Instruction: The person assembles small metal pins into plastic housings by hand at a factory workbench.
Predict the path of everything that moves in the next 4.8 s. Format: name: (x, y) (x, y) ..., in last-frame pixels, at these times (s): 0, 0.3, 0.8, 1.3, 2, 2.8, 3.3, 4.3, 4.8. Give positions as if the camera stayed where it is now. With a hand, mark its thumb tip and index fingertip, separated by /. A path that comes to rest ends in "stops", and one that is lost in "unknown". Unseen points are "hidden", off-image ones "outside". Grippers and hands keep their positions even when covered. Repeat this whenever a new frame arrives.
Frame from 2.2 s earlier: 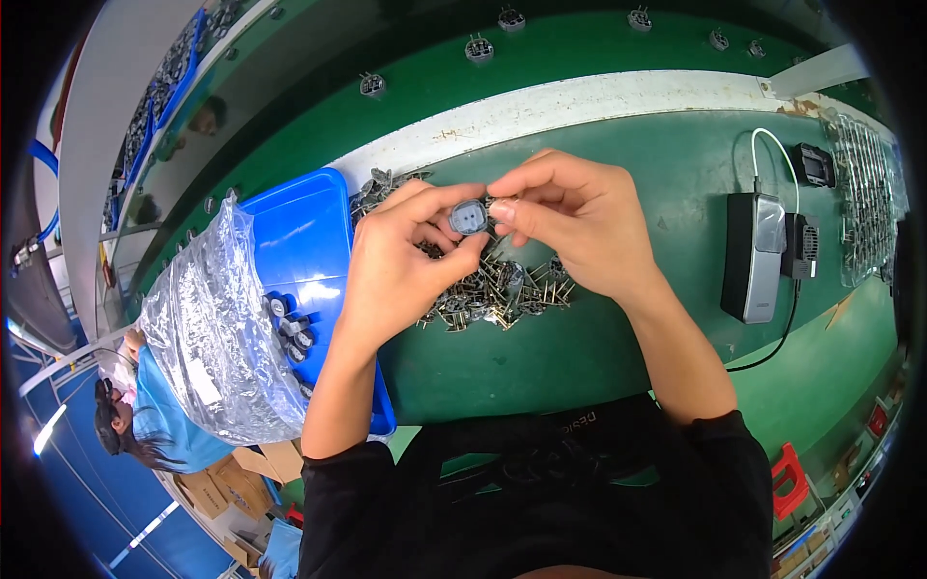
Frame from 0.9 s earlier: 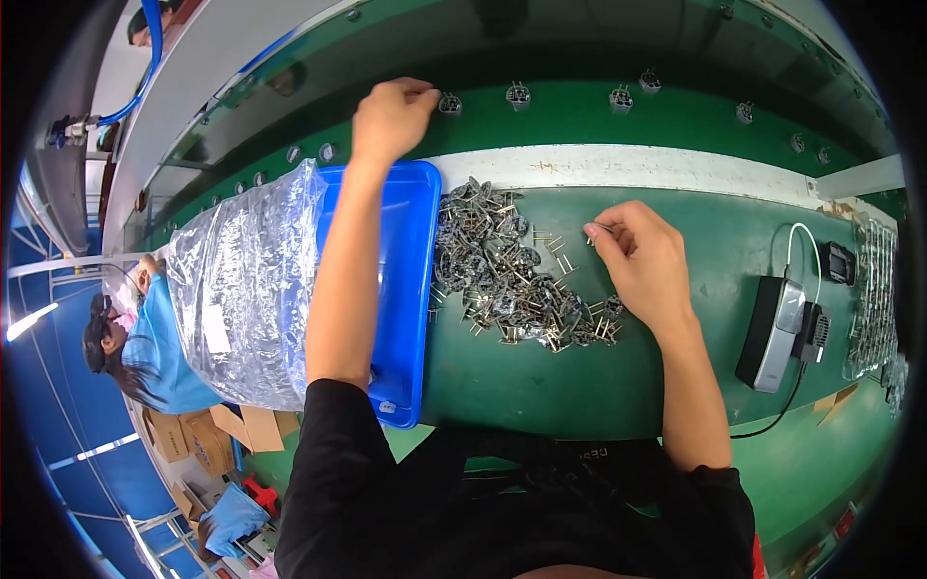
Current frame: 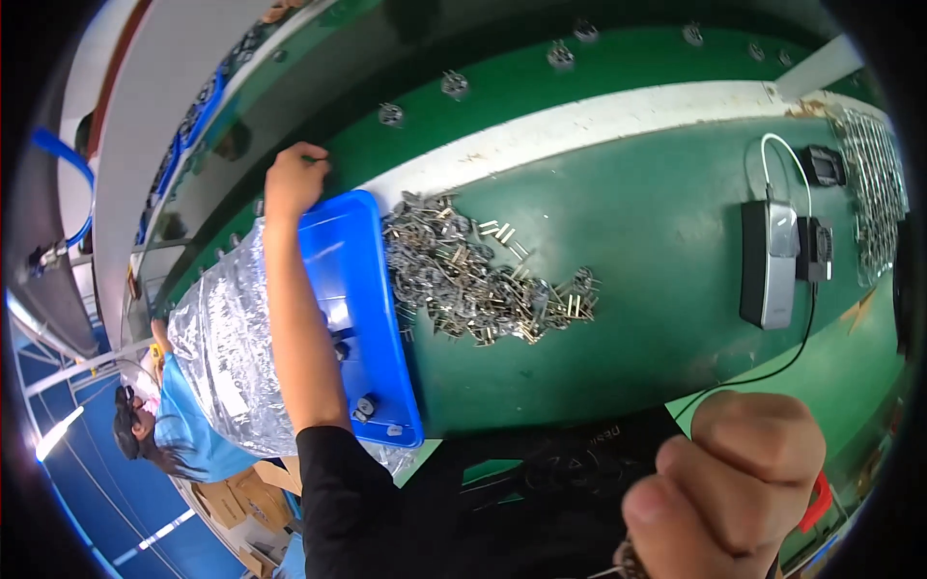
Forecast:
grey plastic housing: (310, 159) (350, 158) (482, 258) (490, 267) (335, 155) (366, 136) stops
two-pin metal insert: (627, 557) (542, 231) (494, 256) (497, 263) (329, 160) (366, 133) stops
grey plastic housing: hidden hidden hidden (271, 202) (271, 202) (314, 164) (499, 245) (360, 142) (379, 126)
two-pin metal insert: hidden hidden hidden hidden (486, 231) (561, 238) (513, 245) (362, 139) (378, 124)
left hand: (319, 167)/(317, 156) (357, 176)/(356, 144) (498, 286)/(496, 226) (502, 291)/(506, 235) (349, 137)/(349, 128) (324, 172)/(312, 158) (498, 270)/(504, 223) (346, 137)/(342, 130) (328, 346)/(322, 329)
right hand: (552, 570)/(565, 554) (550, 243)/(538, 224) (510, 257)/(509, 245) (512, 258)/(517, 252) (510, 251)/(505, 234) (554, 246)/(547, 232) (524, 249)/(529, 234) (543, 228)/(543, 225) (551, 208)/(555, 200)

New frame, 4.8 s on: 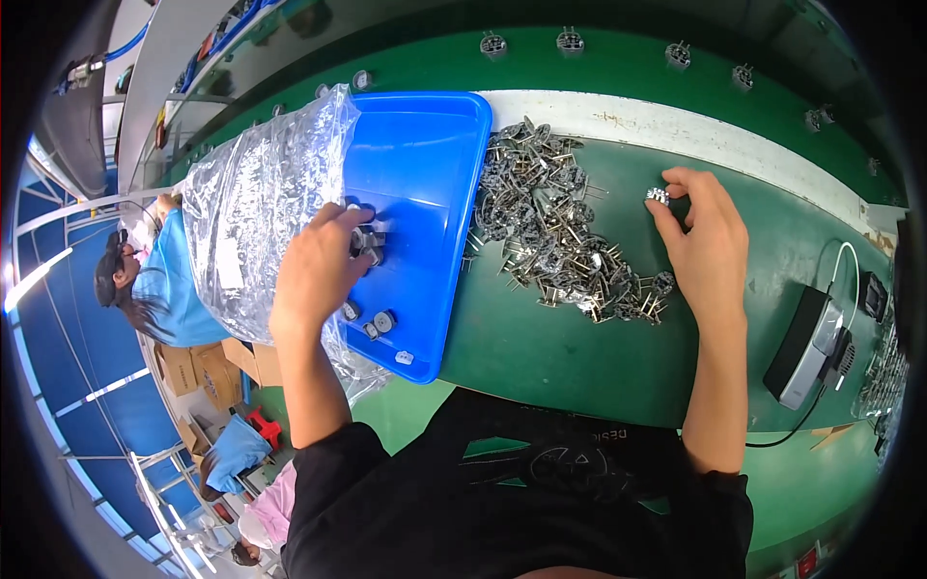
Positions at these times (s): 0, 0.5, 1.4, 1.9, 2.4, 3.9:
grey plastic housing: (362, 239) (453, 223) (577, 245) (574, 230) (579, 240) (536, 36)
two-pin metal insert: (658, 195) (607, 234) (580, 246) (593, 228) (578, 240) (536, 33)
grey plastic housing: (362, 80) (362, 80) (362, 80) (362, 80) (362, 80) (451, 57)
left hand: (366, 244)/(366, 223) (453, 242)/(440, 223) (572, 265)/(593, 229) (573, 255)/(591, 213) (580, 261)/(601, 223) (458, 73)/(459, 40)
right hand: (657, 203)/(667, 197) (620, 238)/(626, 226) (614, 250)/(625, 243) (635, 238)/(648, 230) (622, 257)/(628, 241) (654, 213)/(643, 192)

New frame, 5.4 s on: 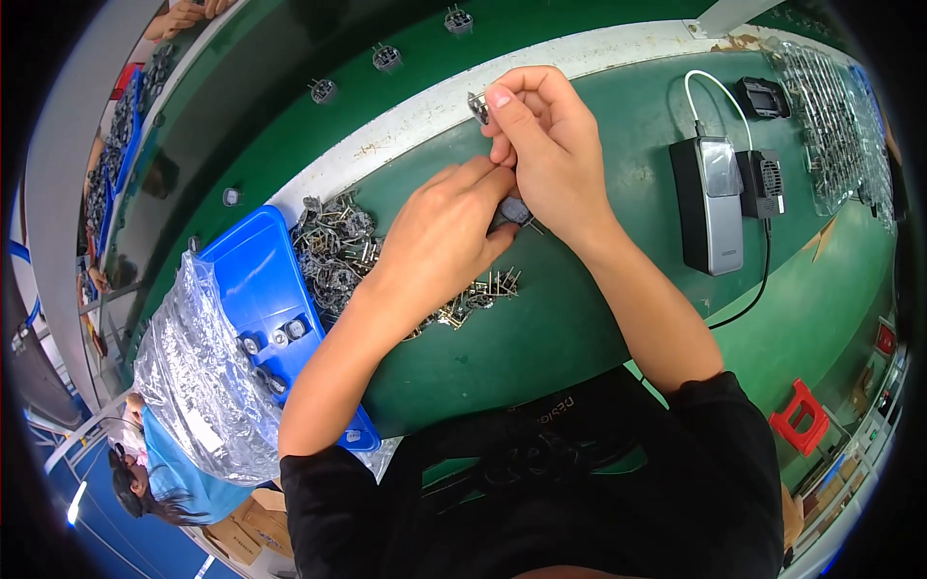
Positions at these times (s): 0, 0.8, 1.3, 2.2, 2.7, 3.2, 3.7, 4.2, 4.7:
grey plastic housing: (514, 211) (392, 192) (397, 166) (309, 113) (263, 100) stops
two-pin metal insert: (478, 107) (427, 193) (410, 173) (310, 112) (262, 98) stops
grey plastic housing: (232, 197) (232, 197) (232, 197) (232, 197) (232, 197) (259, 156) (393, 215) (410, 212) (285, 111)
two-pin metal insert: hidden hidden hidden hidden (383, 242) (411, 223) (412, 206) (422, 208) (287, 107)
grey plastic housing: hidden (198, 220) (198, 220) (198, 220) (198, 220) (198, 220) (198, 220) (198, 220) (235, 187)
left hand: (503, 226)/(510, 185) (403, 198)/(412, 163) (423, 194)/(416, 137) (309, 113)/(307, 100) (253, 115)/(253, 110) (295, 161)/(287, 133) (423, 232)/(413, 185) (434, 225)/(430, 182) (285, 109)/(283, 102)
right hand: (493, 92)/(494, 94) (455, 175)/(465, 162) (446, 165)/(452, 154) (415, 218)/(407, 207) (409, 242)/(387, 235) (420, 225)/(404, 216) (426, 198)/(419, 183) (432, 202)/(423, 189) (478, 246)/(473, 238)

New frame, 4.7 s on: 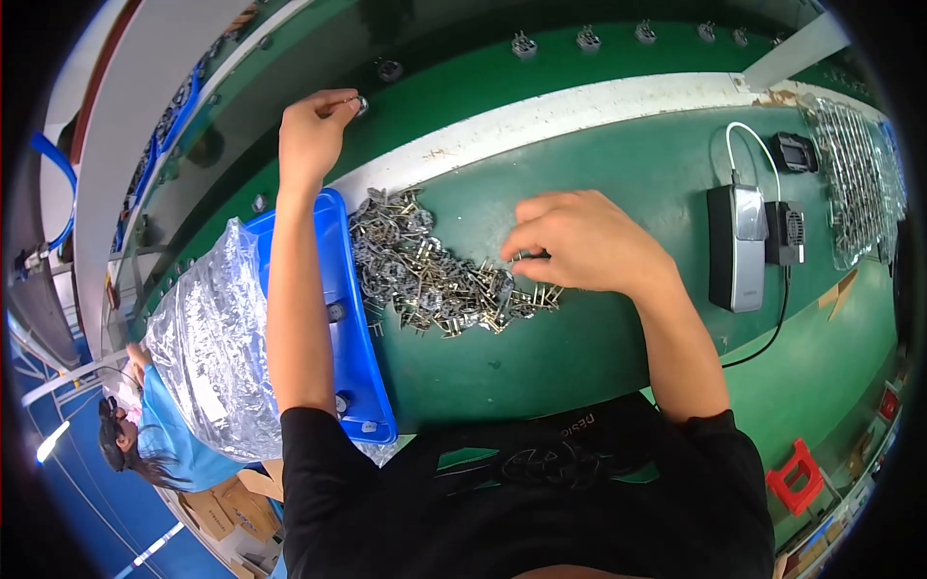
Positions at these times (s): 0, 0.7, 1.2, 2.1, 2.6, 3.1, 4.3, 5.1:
grey plastic housing: (359, 106) (443, 63) stops
two-pin metal insert: (359, 103) (438, 60) stops
grey plastic housing: (298, 168) (317, 156) (442, 199) (491, 203) (373, 112) (387, 103) stops
two-pin metal insert: (517, 258) (504, 197) (481, 207) (492, 210) (373, 109) (387, 100) stops
grey plastic housing: (259, 204) (259, 204) (259, 204) (259, 204) (259, 204) (259, 204) (479, 214) (338, 124)
two-pin metal insert: hidden hidden hidden hidden (488, 263) (484, 241) (488, 210) (338, 123)
left hand: (355, 104)/(353, 97) (318, 174)/(321, 138) (446, 216)/(423, 188) (501, 241)/(480, 202) (357, 111)/(356, 103) (291, 157)/(284, 139) (479, 235)/(490, 196) (336, 117)/(337, 104)
right hand: (525, 262)/(521, 254) (510, 207)/(510, 190) (496, 207)/(494, 195) (498, 211)/(498, 194) (505, 263)/(495, 266) (503, 245)/(503, 241) (502, 207)/(507, 200) (598, 293)/(585, 272)

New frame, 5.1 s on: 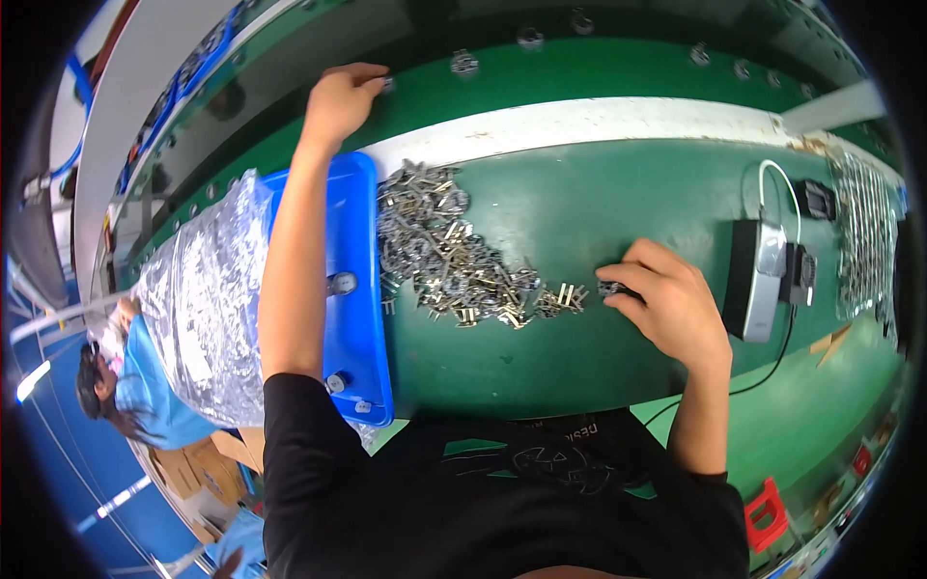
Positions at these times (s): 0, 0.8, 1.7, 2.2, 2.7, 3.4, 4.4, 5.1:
grey plastic housing: (385, 84) (576, 51) stops
two-pin metal insert: (387, 83) (576, 48) stops
grey plastic housing: (343, 284) (360, 261) (480, 272) (491, 262) (419, 76) (491, 59) stops
two-pin metal insert: (610, 288) (640, 241) (495, 267) (502, 260) (421, 72) (491, 56) stops
grey plastic housing: hidden (317, 284) (423, 290) (421, 285) (323, 246) (319, 249) (429, 255) (341, 176)
two-pin metal insert: hidden hidden hidden hidden hidden hidden (426, 240) (338, 176)
left hand: (377, 80)/(379, 67) (351, 281)/(343, 258) (459, 298)/(458, 253) (453, 288)/(452, 244) (386, 237)/(373, 199) (337, 243)/(353, 202) (432, 266)/(443, 223) (371, 166)/(373, 144)
right hand: (619, 301)/(611, 277) (634, 243)/(636, 232) (490, 277)/(488, 266) (470, 266)/(465, 242) (407, 82)/(409, 66) (473, 166)/(454, 150) (465, 243)/(465, 229) (533, 196)/(511, 172)

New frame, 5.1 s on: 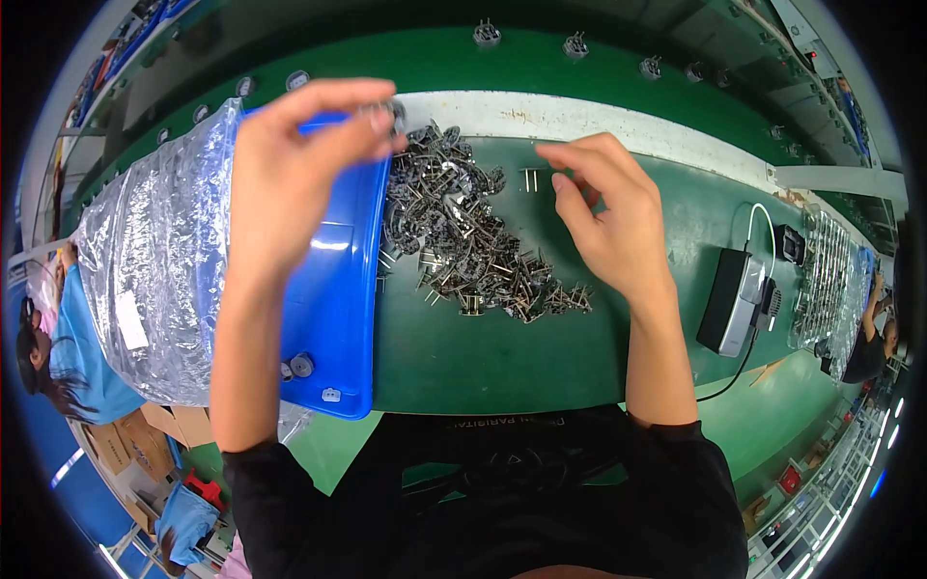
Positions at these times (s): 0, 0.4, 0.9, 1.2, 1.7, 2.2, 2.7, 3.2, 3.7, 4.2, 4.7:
grey plastic housing: (391, 117) (399, 34) (436, 28) stops
two-pin metal insert: (394, 116) (400, 31) (438, 24) stops
grey plastic housing: (298, 81) (298, 81) (314, 73) (468, 86) (565, 173) (528, 124) (438, 19) stops
two-pin metal insert: (530, 178) (534, 190) (542, 185) (555, 176) (564, 173) (523, 122) (439, 16) stops
grey plastic housing: hidden (260, 84) (260, 84) (260, 84) (260, 84) (260, 84) (285, 72) (313, 62) (457, 105) (476, 129) (503, 179)
two-pin metal insert: hidden hidden hidden hidden hidden hidden (496, 206) (524, 173) (529, 166) (531, 187) (547, 183)
left hand: (386, 120)/(389, 95) (398, 30)/(389, 29) (312, 90)/(308, 68) (438, 118)/(446, 78) (516, 200)/(530, 155) (487, 117)/(501, 98) (347, 20)/(351, 9) (325, 67)/(319, 54) (477, 117)/(495, 79) (494, 151)/(501, 109) (514, 200)/(529, 157)
right hand: (554, 189)/(539, 160) (545, 188)/(542, 174) (554, 183)/(535, 177) (549, 182)/(547, 168) (559, 172)/(560, 157) (546, 172)/(546, 141) (517, 204)/(518, 199) (525, 185)/(525, 175) (536, 201)/(539, 191) (542, 188)/(536, 175) (555, 179)/(556, 166)

